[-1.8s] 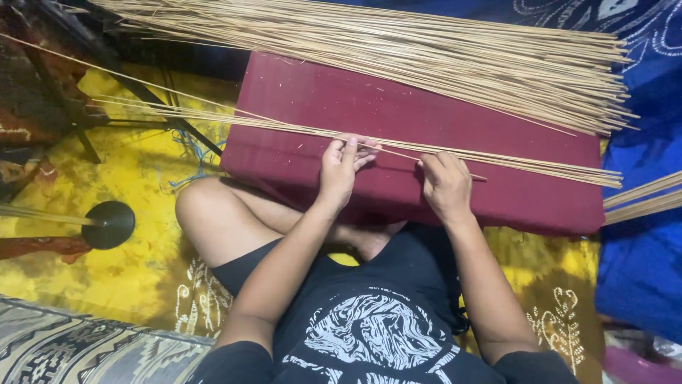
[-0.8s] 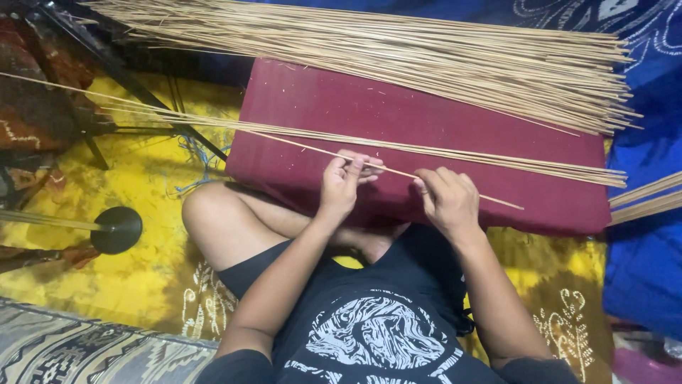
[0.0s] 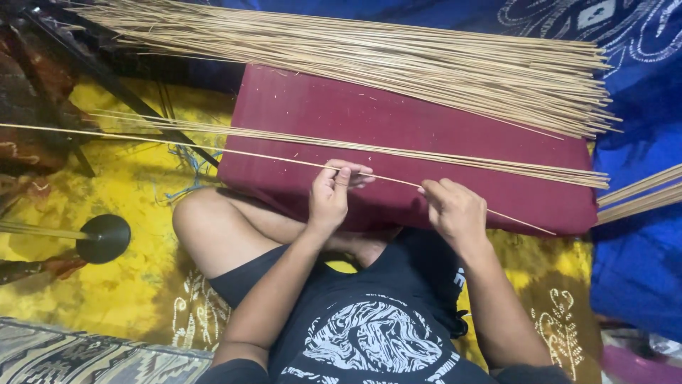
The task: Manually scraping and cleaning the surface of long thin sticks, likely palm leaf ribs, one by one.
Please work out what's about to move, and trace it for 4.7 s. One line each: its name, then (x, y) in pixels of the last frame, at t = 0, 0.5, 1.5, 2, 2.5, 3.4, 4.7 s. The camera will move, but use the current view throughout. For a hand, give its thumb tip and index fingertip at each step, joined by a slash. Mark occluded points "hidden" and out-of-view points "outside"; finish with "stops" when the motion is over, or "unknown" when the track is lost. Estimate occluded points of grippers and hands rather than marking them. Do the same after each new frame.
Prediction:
long thin palm leaf rib: (262, 156) (283, 158) (296, 156) (305, 161) (332, 169) (346, 175) (331, 171)
left hand: (343, 165)/(357, 170) (343, 167)/(358, 170) (314, 154)/(329, 154) (324, 163)/(337, 163) (291, 156)/(305, 154) (282, 152)/(302, 153) (201, 134)/(221, 131)
right hand: (426, 190)/(425, 192) (417, 191)/(412, 192) (418, 186)/(412, 186) (404, 190)/(401, 183) (438, 197)/(427, 193) (422, 190)/(408, 187) (457, 191)/(446, 188)

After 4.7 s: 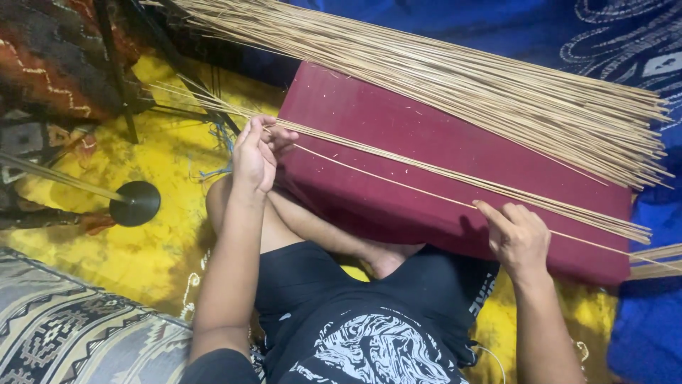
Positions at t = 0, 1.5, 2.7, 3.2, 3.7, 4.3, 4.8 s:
long thin palm leaf rib: (368, 174) (376, 165) (373, 179) (369, 169) (372, 175) (353, 172) (351, 179)
left hand: (249, 119)/(268, 119) (199, 103)/(218, 96) (176, 98)/(192, 100) (187, 106)/(199, 96) (241, 118)/(254, 106) (329, 164)/(338, 157) (332, 170)/(339, 165)
right hand: (492, 213)/(481, 209) (503, 207)/(485, 195) (493, 210)/(475, 199) (494, 212)/(474, 196) (481, 214)/(464, 201) (480, 229)/(465, 215) (480, 238)/(462, 223)

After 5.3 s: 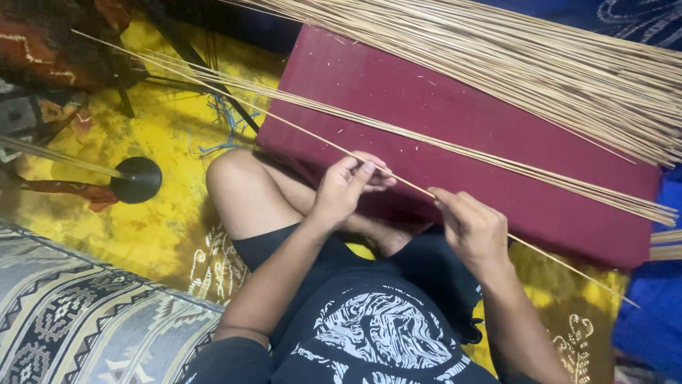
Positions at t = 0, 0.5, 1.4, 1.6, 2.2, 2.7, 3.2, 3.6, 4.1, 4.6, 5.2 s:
long thin palm leaf rib: (354, 156) (350, 154) (370, 163) (378, 167) (384, 171) (383, 171) (365, 161) (352, 158) (330, 150) (343, 156) (352, 161)
left hand: (369, 161)/(382, 163) (330, 143)/(345, 146) (373, 167)/(382, 168) (372, 168)/(381, 169) (370, 169)/(380, 170) (373, 170)/(383, 171) (373, 173)/(382, 176) (374, 173)/(384, 172) (383, 180)/(391, 179) (377, 175)/(384, 177) (375, 175)/(380, 185)
right hand: (441, 198)/(432, 194) (447, 195)/(441, 196) (447, 195)/(441, 193) (446, 195)/(441, 196) (448, 198)/(442, 195) (447, 198)/(442, 198) (446, 199)/(440, 197) (447, 203)/(440, 200) (402, 188)/(399, 185) (396, 182)/(388, 177) (397, 179)/(390, 179)

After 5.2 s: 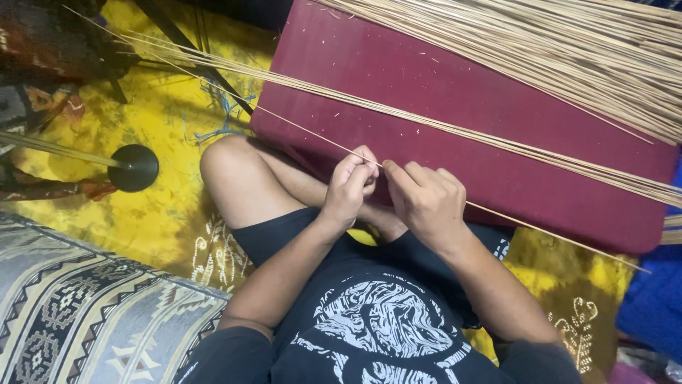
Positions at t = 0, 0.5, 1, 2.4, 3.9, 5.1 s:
long thin palm leaf rib: (350, 150) (347, 152) (347, 150) (346, 158) (343, 154) (322, 162)
left hand: (374, 164)/(379, 175) (373, 165)/(379, 178) (377, 165)/(382, 177) (378, 173)/(386, 186) (383, 171)/(388, 167) (384, 183)/(389, 176)
right hand: (396, 168)/(389, 168) (394, 169)/(388, 169) (397, 166)/(389, 168) (398, 174)/(387, 170) (400, 171)/(396, 174) (402, 189)/(397, 189)

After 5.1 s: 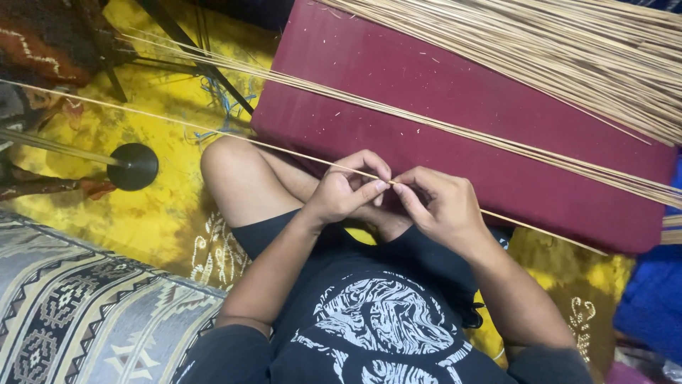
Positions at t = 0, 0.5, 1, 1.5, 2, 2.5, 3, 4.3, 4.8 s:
long thin palm leaf rib: (322, 161) (330, 157) (335, 153) (333, 152) (330, 150) (330, 149) (331, 146) (338, 158) (344, 161)
right hand: (402, 188)/(397, 188) (400, 181)/(397, 178) (405, 172)/(401, 184) (404, 176)/(401, 181) (398, 182)/(395, 175) (400, 185)/(393, 174) (401, 178)/(397, 173) (402, 175)/(399, 181) (404, 173)/(400, 178)

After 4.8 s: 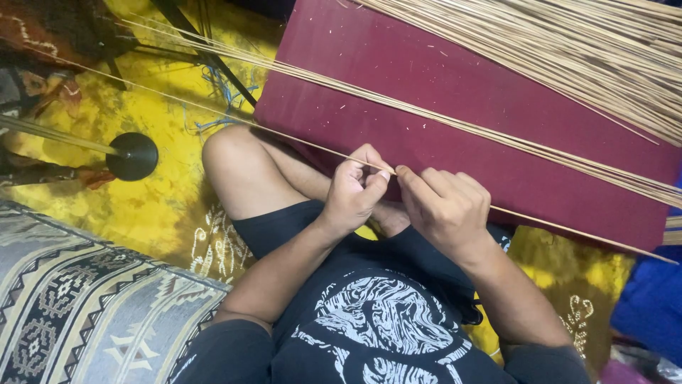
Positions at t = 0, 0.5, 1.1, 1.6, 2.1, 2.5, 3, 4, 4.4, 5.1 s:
long thin palm leaf rib: (347, 157) (347, 153) (346, 149) (345, 150) (346, 149) (347, 155) (332, 144) (358, 146) (371, 140) (369, 152)
left hand: (389, 176)/(394, 174) (385, 171)/(394, 169) (388, 173)/(392, 167) (388, 172)/(392, 167) (388, 170)/(389, 165) (384, 172)/(379, 169) (372, 166)/(382, 166) (393, 155)/(381, 150) (363, 138)/(357, 135) (404, 165)/(398, 160)
right hand: (409, 170)/(404, 175) (412, 170)/(405, 172) (409, 171)/(406, 172) (411, 169)/(407, 175) (412, 167)/(405, 174) (411, 178)/(399, 166) (408, 173)/(404, 172) (413, 156)/(413, 159) (466, 166)/(461, 165) (464, 178)/(461, 178)

